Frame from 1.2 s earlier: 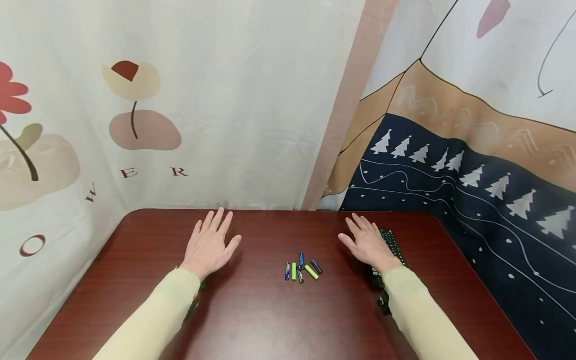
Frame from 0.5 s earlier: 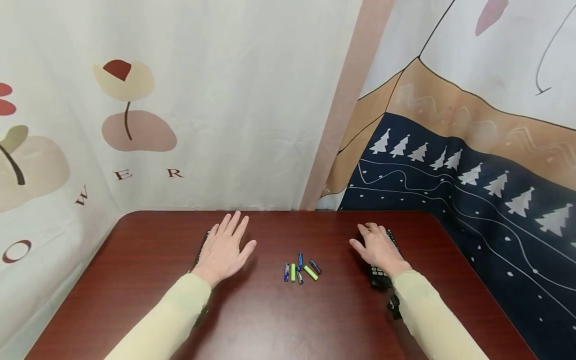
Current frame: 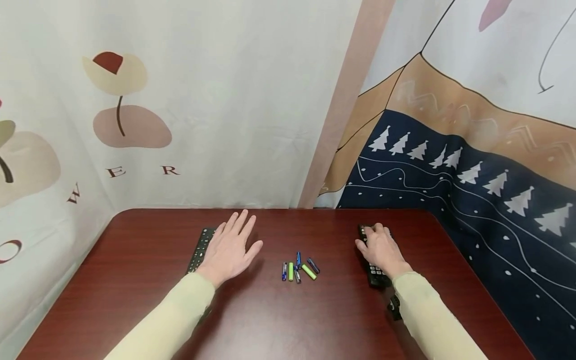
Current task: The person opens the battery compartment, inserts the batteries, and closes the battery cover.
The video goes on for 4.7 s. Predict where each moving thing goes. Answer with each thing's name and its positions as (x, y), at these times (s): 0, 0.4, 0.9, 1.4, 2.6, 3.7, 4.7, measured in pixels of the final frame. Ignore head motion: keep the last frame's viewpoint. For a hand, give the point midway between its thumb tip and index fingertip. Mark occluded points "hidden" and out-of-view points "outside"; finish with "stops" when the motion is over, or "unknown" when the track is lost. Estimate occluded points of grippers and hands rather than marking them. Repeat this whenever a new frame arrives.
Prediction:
large black remote control: (371, 257) (371, 257) (371, 257) (371, 258) (357, 251) (328, 244) (315, 238)
left hand: (249, 229) (253, 233) (260, 238) (266, 239) (274, 241) unknown
right hand: (355, 235) (359, 238) (358, 241) (358, 244) (346, 237) (320, 227) (307, 225)

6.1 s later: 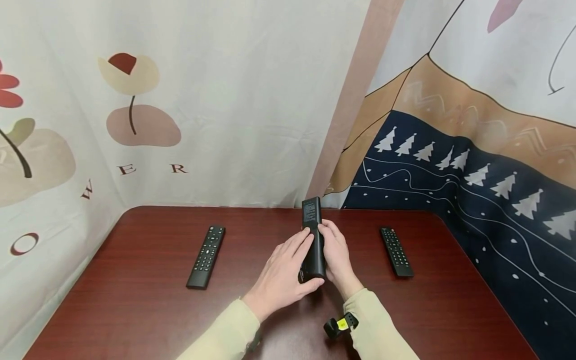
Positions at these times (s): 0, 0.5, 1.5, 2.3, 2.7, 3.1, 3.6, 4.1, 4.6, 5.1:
black battery cover: (313, 257) (312, 257) (310, 259) (307, 258) (305, 258) (303, 260) (303, 261) (296, 261) (287, 265) (278, 266)
left hand: (310, 258) (309, 262) (307, 266) (301, 258) (296, 256) (293, 255) (292, 253) (288, 253) (279, 255) (271, 257)

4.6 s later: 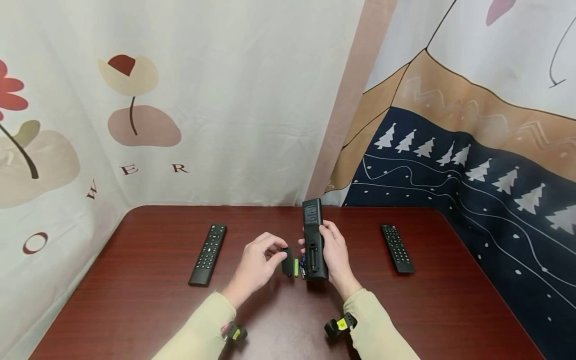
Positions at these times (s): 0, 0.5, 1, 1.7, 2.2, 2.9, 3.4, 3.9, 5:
large black remote control: (315, 240) (318, 240) (323, 239) (329, 237) (334, 237) (338, 238) stops
black battery cover: (287, 262) (279, 263) (275, 267) (270, 269) stops
left hand: (279, 252) (271, 255) (267, 258) (263, 261) (261, 259) (260, 261) (260, 260) (269, 256) (290, 256)
right hand: (310, 223) (314, 223) (319, 222) (327, 221) (331, 221) (336, 221) stops

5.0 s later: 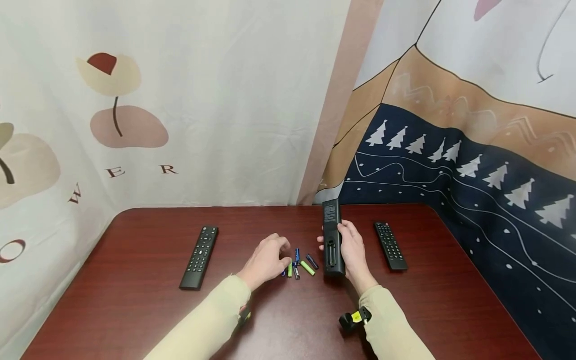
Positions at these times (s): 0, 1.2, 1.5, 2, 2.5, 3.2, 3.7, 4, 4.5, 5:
bright blue battery: (297, 255) (297, 254) (298, 254) (297, 252) (298, 252) (301, 253) (306, 254) (310, 255) (317, 256) (322, 258)
left hand: (283, 257) (292, 258) (292, 259) (291, 256) (292, 256) (295, 256) (301, 257) (304, 258) (312, 259) (317, 260)

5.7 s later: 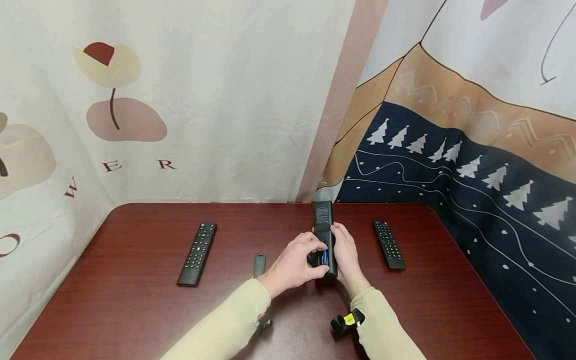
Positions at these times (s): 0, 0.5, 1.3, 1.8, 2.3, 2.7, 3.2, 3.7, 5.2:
bright blue battery: (325, 257) (326, 257) (326, 254) (325, 254) (325, 255) (324, 255) (324, 256) (326, 255) (337, 256)
left hand: (319, 260) (320, 258) (319, 256) (318, 256) (317, 256) (317, 258) (316, 260) (315, 257) (307, 255)
right hand: (320, 224) (321, 223) (321, 223) (321, 223) (320, 223) (319, 223) (317, 224) (320, 223) (333, 223)

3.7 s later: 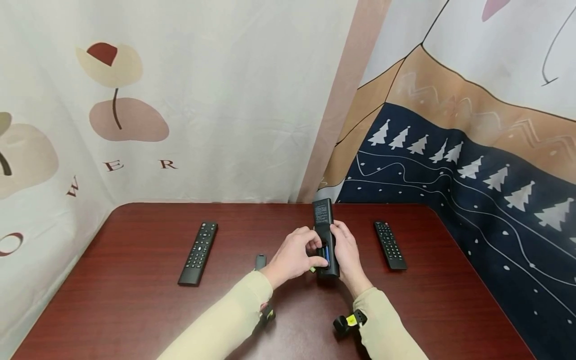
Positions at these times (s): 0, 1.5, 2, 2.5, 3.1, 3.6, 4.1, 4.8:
large black remote control: (326, 239) (337, 241) (338, 240) (339, 241) (338, 241) (339, 240) (336, 241) (330, 241)
bright blue battery: (327, 255) (337, 256) (339, 255) (340, 256) (339, 256) (339, 256) (336, 256) (332, 257)
left hand: (316, 257) (308, 255) (308, 262) (308, 262) (310, 261) (311, 256) (308, 253) (302, 251)
right hand: (321, 223) (334, 223) (335, 224) (335, 223) (336, 223) (336, 223) (333, 224) (327, 224)

